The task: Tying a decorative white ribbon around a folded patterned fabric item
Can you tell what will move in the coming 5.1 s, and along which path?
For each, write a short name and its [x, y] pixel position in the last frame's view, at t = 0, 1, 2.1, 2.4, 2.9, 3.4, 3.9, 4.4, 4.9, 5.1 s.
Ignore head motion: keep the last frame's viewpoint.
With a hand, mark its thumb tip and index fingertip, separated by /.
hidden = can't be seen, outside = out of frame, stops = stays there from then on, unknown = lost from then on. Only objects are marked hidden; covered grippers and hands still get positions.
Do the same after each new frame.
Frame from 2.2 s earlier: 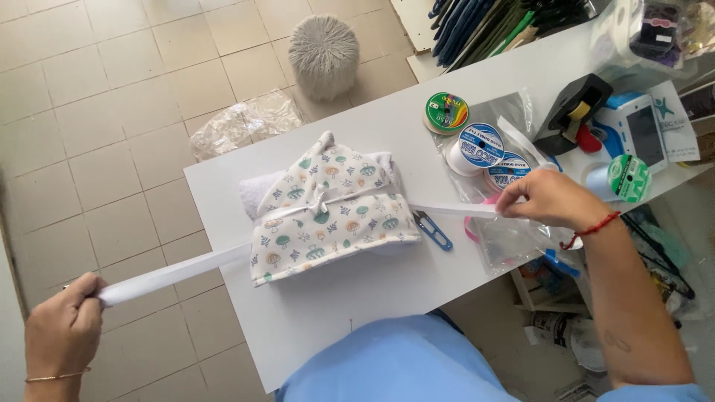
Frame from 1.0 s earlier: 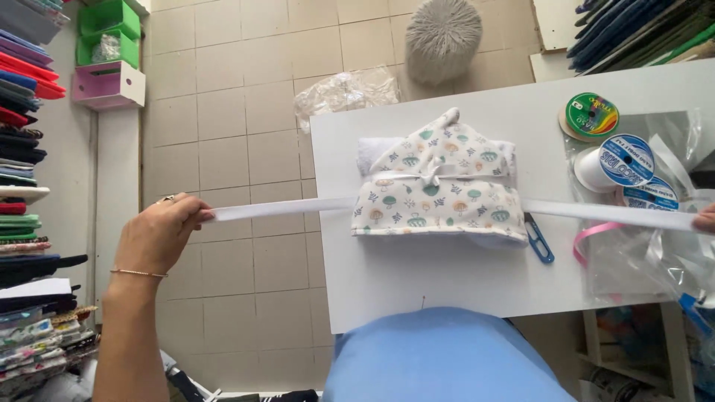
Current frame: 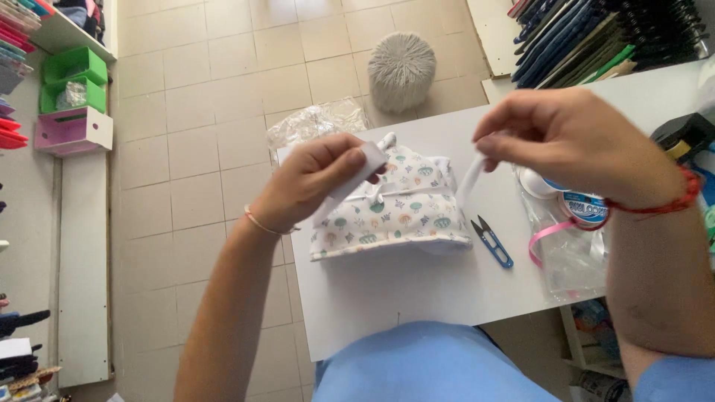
wide white satin ribbon: [355, 179] [400, 159] [375, 154] [370, 191] [385, 204] [369, 178] [369, 199] [369, 205] [372, 218] [372, 215]
folded patterned hooded towel: [389, 210] [389, 210] [389, 210] [389, 210] [364, 194] stops
left hand: [361, 158]/[383, 164] [394, 156]/[390, 156] [379, 182]/[376, 191] [360, 212]/[361, 220] [413, 239]/[405, 236] [359, 183]/[367, 185] [365, 190]/[366, 197] [360, 188]/[361, 196] [384, 257]/[372, 220] [372, 226]/[368, 220]
right hand: [481, 147]/[473, 146] [411, 130]/[416, 128] [380, 158]/[391, 153] [383, 155]/[384, 149] [379, 155]/[375, 149] [374, 165]/[368, 166] [391, 195]/[388, 189] [377, 209]/[382, 213] [382, 214]/[380, 219] [379, 215]/[378, 225]

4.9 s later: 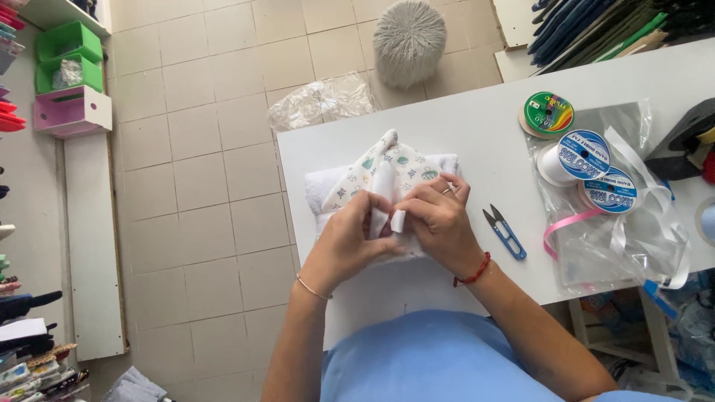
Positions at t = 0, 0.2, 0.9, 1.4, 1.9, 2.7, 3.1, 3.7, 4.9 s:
left hand: [401, 255]/[388, 214] [388, 221]/[383, 215] [379, 206]/[370, 207] [390, 238]/[380, 230] [384, 214]/[378, 227] [384, 235]/[382, 240] [374, 217]/[366, 216] [367, 236]/[362, 243] [357, 194]/[352, 194]
right hand: [398, 209]/[396, 214] [395, 209]/[394, 220] [415, 226]/[406, 232] [402, 207]/[386, 188] [395, 202]/[379, 209] [393, 182]/[391, 189] [397, 206]/[383, 178] [401, 201]/[386, 187] [394, 239]/[413, 239]

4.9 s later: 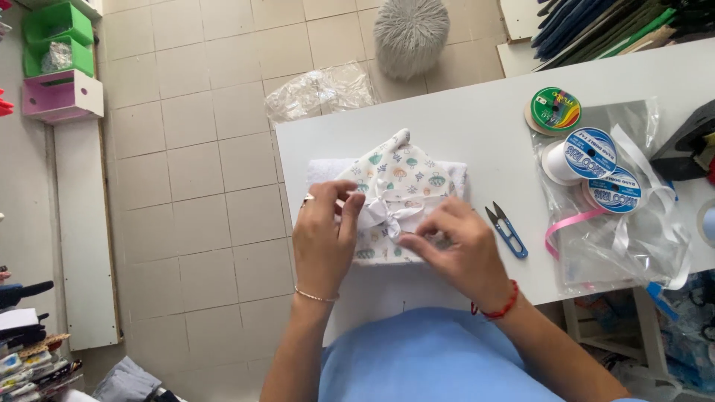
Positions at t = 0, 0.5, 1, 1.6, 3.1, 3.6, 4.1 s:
left hand: [361, 192]/[355, 192] [378, 221]/[372, 222] [342, 194]/[353, 196] [371, 217]/[369, 222] [395, 204]/[381, 215] [357, 205]/[352, 206] [385, 234]/[369, 240]
right hand: [399, 239]/[419, 239] [409, 210]/[407, 209] [415, 198]/[411, 195] [417, 192]/[415, 197] [393, 244]/[406, 256] [427, 192]/[422, 190] [407, 211]/[406, 206]

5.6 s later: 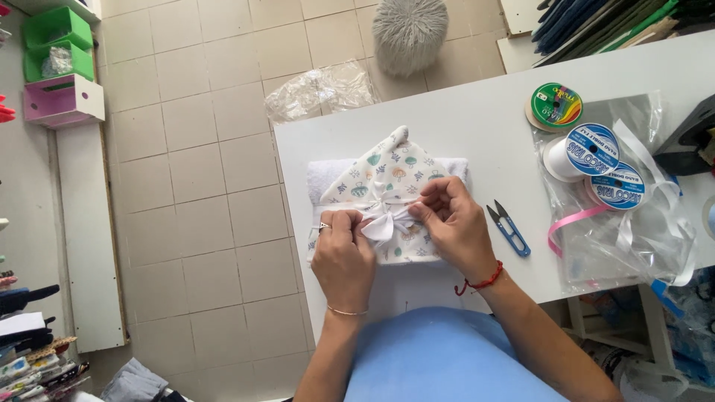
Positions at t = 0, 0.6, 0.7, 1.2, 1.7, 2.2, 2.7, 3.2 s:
left hand: [365, 223]/[360, 228] [375, 236]/[368, 214] [374, 228]/[371, 231] [381, 254]/[367, 263] [320, 244]/[319, 243] [317, 234]/[312, 217] [333, 216]/[338, 208] [353, 198]/[364, 187]
right hand: [412, 204]/[423, 194] [448, 220]/[446, 206] [422, 234]/[420, 214] [515, 202]/[518, 189] [469, 208]/[461, 201] [455, 223]/[450, 216] [428, 200]/[423, 194] [394, 188]/[391, 181]

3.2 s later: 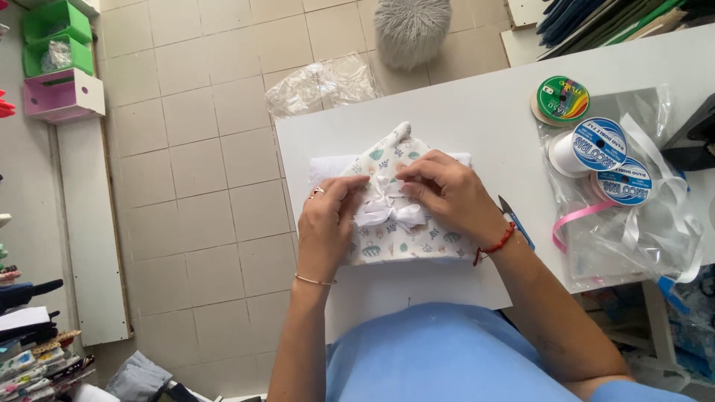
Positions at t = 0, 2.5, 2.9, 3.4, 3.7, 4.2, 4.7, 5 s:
wide white satin ribbon: [390, 211] [543, 194] [538, 186] [543, 171] [532, 175] [543, 179] stops
left hand: [358, 194]/[370, 182] [397, 217]/[383, 211] [376, 203]/[377, 195] [362, 192]/[377, 198] [333, 206]/[346, 190] [382, 192]/[367, 201] [381, 191]/[367, 193] [379, 190]/[371, 194]
right hand: [401, 183]/[397, 177] [622, 134]/[622, 134] [480, 228]/[479, 217] [617, 168]/[617, 166] [568, 198]/[590, 185] [397, 178]/[390, 175] [388, 202]/[391, 195] [391, 204]/[394, 200]

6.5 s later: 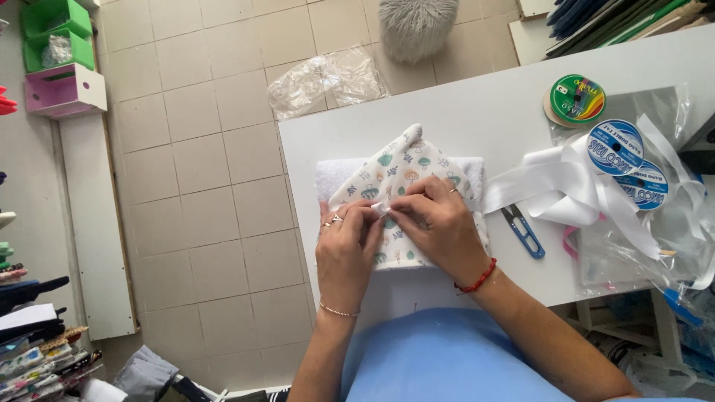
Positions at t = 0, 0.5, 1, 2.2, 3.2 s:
folded patterned hooded towel: [402, 207] [402, 207] [402, 207] [396, 220] [389, 212]
thin white ribbon: [383, 208] [394, 209] [392, 209] [391, 223] [372, 213]
left hand: [384, 220]/[378, 219] [392, 219]/[382, 215] [373, 228]/[363, 233] [392, 230]/[376, 218] [386, 247]/[358, 197]
right hand: [392, 210]/[393, 208] [403, 217]/[406, 218] [406, 224]/[408, 223] [456, 227]/[457, 222] [387, 218]/[395, 215]

